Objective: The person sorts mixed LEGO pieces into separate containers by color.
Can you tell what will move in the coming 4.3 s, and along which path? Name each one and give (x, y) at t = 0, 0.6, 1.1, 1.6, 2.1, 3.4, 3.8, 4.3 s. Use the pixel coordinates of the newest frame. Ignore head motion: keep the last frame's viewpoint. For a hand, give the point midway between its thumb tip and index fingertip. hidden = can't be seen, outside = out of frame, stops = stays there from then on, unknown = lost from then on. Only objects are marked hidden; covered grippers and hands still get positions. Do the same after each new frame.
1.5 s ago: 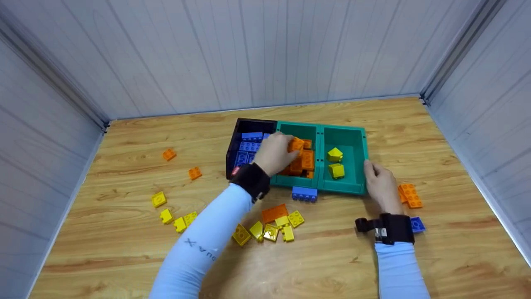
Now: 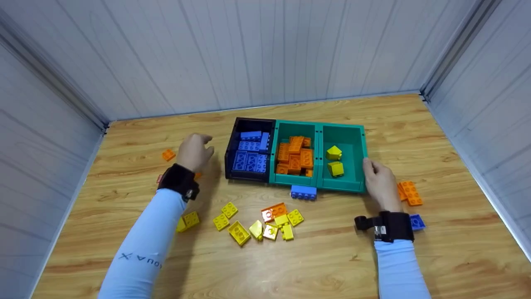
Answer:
small orange brick: (198, 175) (195, 171) (203, 171) (255, 150) (304, 154) stops
small orange brick: (168, 154) (168, 154) (168, 154) (168, 154) (168, 154) (171, 154) (176, 156) (252, 136)
left hand: (210, 141) (195, 170) (203, 170) (256, 151) (304, 155) (169, 151) (175, 153) (251, 135)

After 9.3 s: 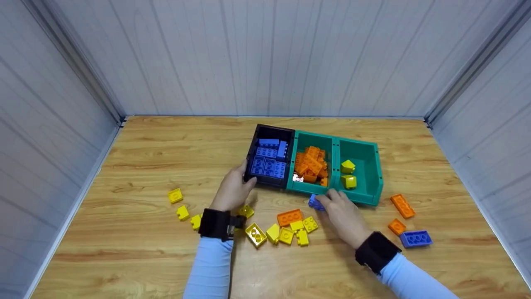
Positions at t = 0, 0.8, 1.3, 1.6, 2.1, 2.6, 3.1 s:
long blue brick: (318, 203) (283, 166) (271, 166) stops
long orange brick: (290, 218) (290, 218) (290, 218) (290, 218) (285, 223) (296, 217) (325, 151)
right hand: (316, 203) (282, 169) (270, 158) (283, 190) (283, 218) (293, 212) (326, 148)

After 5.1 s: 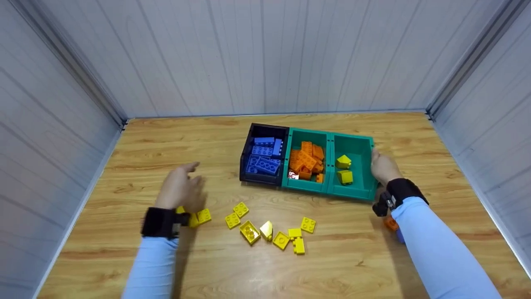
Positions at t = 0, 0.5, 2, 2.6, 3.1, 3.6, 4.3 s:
small yellow brick: (172, 195) (173, 195) (358, 183) stops
small yellow brick: (180, 209) (180, 209) (180, 209) (180, 210) (180, 211) (185, 215) (323, 175)
left hand: (198, 169) (173, 193) (338, 165) (217, 177) (179, 207) (186, 211) (324, 173)
right hand: (371, 158) (371, 157) (371, 157) (371, 154) (373, 164) (375, 168) unknown

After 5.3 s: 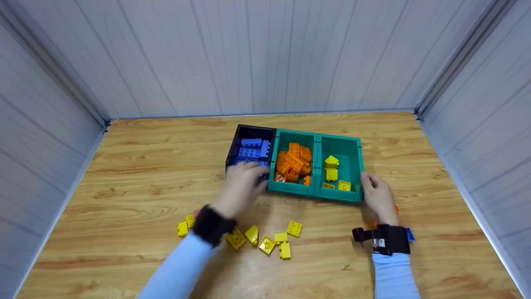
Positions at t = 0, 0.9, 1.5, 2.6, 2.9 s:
small yellow brick: (183, 228) (181, 227) (241, 186) (338, 183) (338, 183)
left hand: (268, 176) (183, 227) (241, 186) (324, 173) unknown

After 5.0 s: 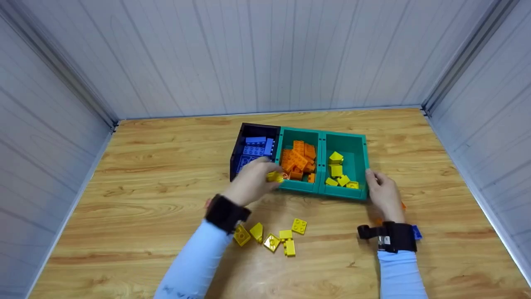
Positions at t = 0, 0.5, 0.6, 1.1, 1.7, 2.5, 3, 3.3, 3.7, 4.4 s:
flat square yellow brick: (274, 176) (342, 177) (347, 178) hidden hidden hidden hidden hidden hidden hidden
flat square yellow brick: (222, 222) (222, 222) (222, 222) (222, 222) (222, 222) (224, 221) (223, 223) (227, 210) (299, 180) hidden
left hand: (280, 179) (343, 179) (347, 179) (350, 172) (318, 169) (222, 217) (222, 223) (235, 209) (299, 183) (357, 172)

